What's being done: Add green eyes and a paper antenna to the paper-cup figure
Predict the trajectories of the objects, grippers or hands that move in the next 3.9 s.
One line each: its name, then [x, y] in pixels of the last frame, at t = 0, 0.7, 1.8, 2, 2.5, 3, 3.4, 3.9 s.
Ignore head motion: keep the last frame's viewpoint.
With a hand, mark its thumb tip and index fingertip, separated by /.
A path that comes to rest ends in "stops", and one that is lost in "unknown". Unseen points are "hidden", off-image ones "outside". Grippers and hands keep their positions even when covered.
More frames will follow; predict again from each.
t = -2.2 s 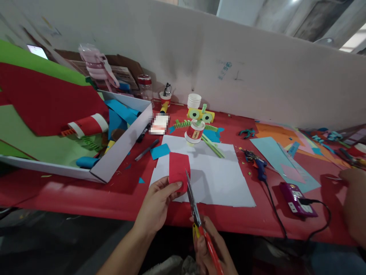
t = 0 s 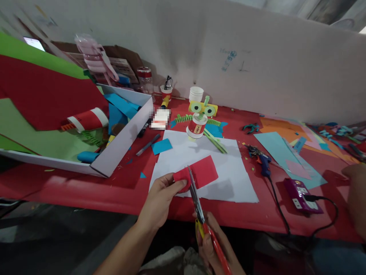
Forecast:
red paper piece: [195, 174] [195, 177] [188, 181] [190, 181] [190, 182] [183, 175] [184, 175] [186, 179]
left hand: [189, 179]/[190, 178] [186, 178]/[186, 178] [180, 172]/[176, 177] [182, 174]/[181, 175] [188, 178]/[187, 180] [186, 178]/[186, 179] [185, 176]/[182, 179] [189, 179]/[188, 183]
right hand: [204, 237]/[202, 214] [202, 238]/[196, 217] [199, 239]/[193, 223] [196, 237]/[190, 222] [206, 238]/[204, 214] [206, 235]/[199, 216] [203, 238]/[195, 223] unknown

